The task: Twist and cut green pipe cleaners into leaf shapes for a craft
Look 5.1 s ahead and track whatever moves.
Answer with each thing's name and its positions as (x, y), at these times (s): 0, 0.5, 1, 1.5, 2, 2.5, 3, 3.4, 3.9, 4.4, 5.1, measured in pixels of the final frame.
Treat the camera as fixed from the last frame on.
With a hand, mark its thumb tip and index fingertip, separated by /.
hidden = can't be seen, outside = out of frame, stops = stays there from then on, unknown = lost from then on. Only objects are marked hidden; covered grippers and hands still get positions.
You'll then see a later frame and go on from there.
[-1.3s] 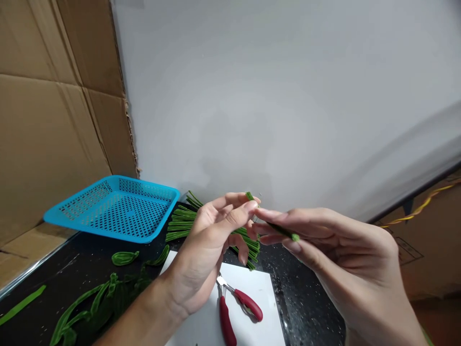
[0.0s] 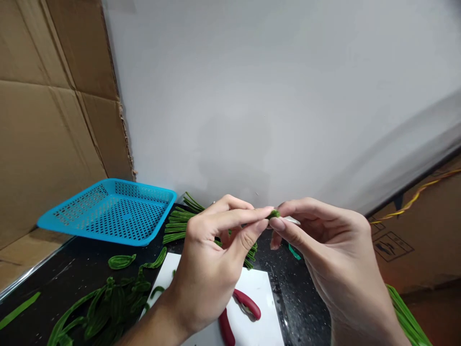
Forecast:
green pipe cleaner leaf: (273, 216) (270, 214) (268, 213) (268, 217) (259, 213) (252, 214) (253, 211) (251, 208) (245, 205) (245, 203) (240, 212)
left hand: (268, 221)/(279, 208) (267, 219)/(278, 211) (264, 218)/(275, 212) (273, 230)/(277, 226) (263, 213)/(266, 205) (259, 210)/(252, 207) (255, 214)/(248, 204) (259, 214)/(247, 203) (256, 212)/(243, 199) (253, 208)/(247, 202) (243, 212)/(246, 205)
right hand: (266, 226)/(273, 217) (266, 221)/(273, 212) (267, 217)/(273, 214) (265, 221)/(271, 215) (268, 213)/(270, 212) (259, 219)/(255, 213) (262, 216)/(258, 215) (261, 213)/(259, 213) (254, 208)/(254, 209) (257, 208)/(252, 210) (251, 210)/(246, 221)

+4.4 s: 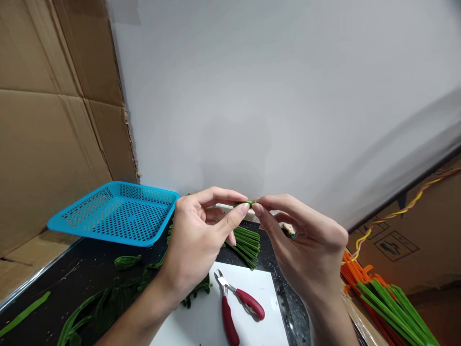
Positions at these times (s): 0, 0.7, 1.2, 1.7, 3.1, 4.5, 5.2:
green pipe cleaner leaf: (246, 203) (242, 212) (241, 208) (239, 208) (236, 208) (254, 213) (239, 211)
left hand: (254, 208)/(249, 202) (245, 212)/(248, 205) (249, 210)/(239, 195) (235, 210)/(233, 214) (247, 215)/(210, 201) (238, 226)/(261, 227) (243, 209)/(223, 197)
right hand: (259, 208)/(253, 209) (252, 210)/(248, 220) (246, 208)/(249, 222) (242, 205)/(246, 222) (249, 215)/(239, 213) (244, 212)/(254, 236) (255, 216)/(241, 219)

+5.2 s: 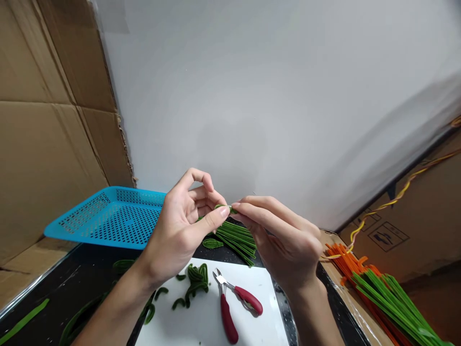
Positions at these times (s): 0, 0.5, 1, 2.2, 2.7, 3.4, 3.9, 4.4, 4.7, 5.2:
green pipe cleaner leaf: (228, 208) (234, 209) (230, 206) (235, 210) (223, 208) (225, 202) (239, 211) (241, 215) (241, 210) (244, 208)
left hand: (232, 205)/(212, 195) (224, 214)/(231, 214) (227, 207)/(217, 203) (220, 216)/(238, 223) (226, 201)/(213, 198) (229, 196)/(226, 221) (228, 213)/(238, 227) (244, 219)/(248, 228) (239, 203)/(238, 229) (246, 214)/(252, 205)
right hand: (243, 212)/(230, 215) (233, 211)/(237, 221) (239, 210)/(236, 207) (235, 211)/(239, 225) (240, 210)/(229, 212) (246, 212)/(228, 209) (240, 211)/(238, 221) (249, 220)/(253, 228) (248, 217)/(246, 225) (251, 204)/(253, 227)

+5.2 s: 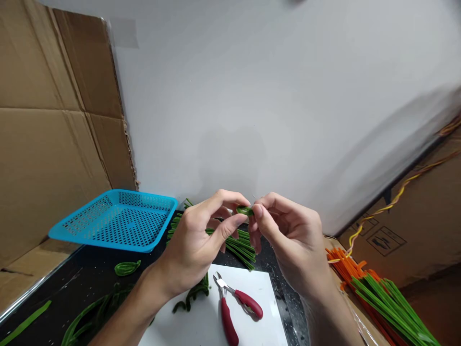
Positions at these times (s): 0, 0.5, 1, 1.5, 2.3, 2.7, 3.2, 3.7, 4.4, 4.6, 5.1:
green pipe cleaner leaf: (245, 210) (242, 211) (238, 206) (236, 209) (236, 209) (235, 211) (242, 212) (246, 211) (248, 219) (251, 219) (253, 222)
left hand: (246, 216)/(252, 207) (242, 213)/(247, 212) (239, 204)/(240, 210) (236, 214)/(236, 225) (233, 210)/(226, 224) (233, 220)/(226, 232) (238, 217)/(238, 228) (246, 218)/(247, 223) (249, 222)/(252, 222) (249, 222)/(250, 237) (253, 225)/(245, 257)
right hand: (251, 206)/(253, 228) (243, 211)/(247, 225) (242, 209)/(241, 217) (240, 211)/(240, 222) (242, 213)/(243, 226) (241, 215)/(242, 226) (249, 215)/(247, 218) (255, 216)/(247, 213) (259, 219)/(252, 216) (260, 222)/(254, 221) (272, 222)/(257, 228)

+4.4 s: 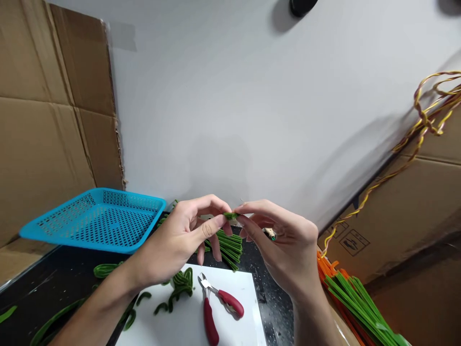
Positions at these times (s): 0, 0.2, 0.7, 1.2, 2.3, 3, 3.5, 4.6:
green pipe cleaner leaf: (230, 215) (233, 216) (234, 217) (234, 223) (235, 217) (237, 226) (235, 234) (231, 210)
left hand: (231, 218)/(234, 219) (231, 218)/(231, 231) (234, 219)/(225, 247) (237, 227)/(229, 244) (243, 216)/(232, 230) (243, 233)/(246, 237) (243, 228)/(250, 250) (230, 196)/(218, 227)
right hand: (241, 216)/(234, 213) (241, 218)/(235, 216) (250, 217)/(236, 222) (243, 219)/(236, 229) (247, 217)/(237, 224) (253, 230)/(248, 220) (239, 228)/(238, 233) (235, 217)/(232, 219)

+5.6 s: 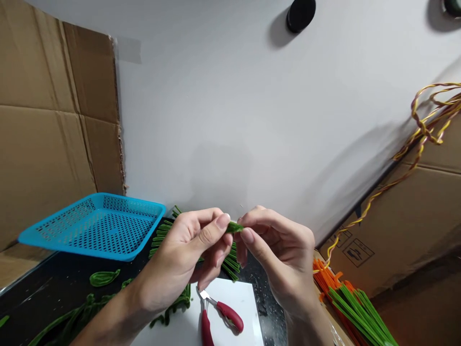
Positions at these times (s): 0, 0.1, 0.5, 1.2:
green pipe cleaner leaf: (234, 228) (238, 232) (225, 213) (227, 213)
left hand: (233, 213)/(227, 246) (237, 217)/(228, 250) (222, 201)/(224, 226) (227, 220)/(233, 219)
right hand: (241, 231)/(237, 234) (243, 234)/(240, 238) (232, 216)/(229, 222) (233, 220)/(228, 223)

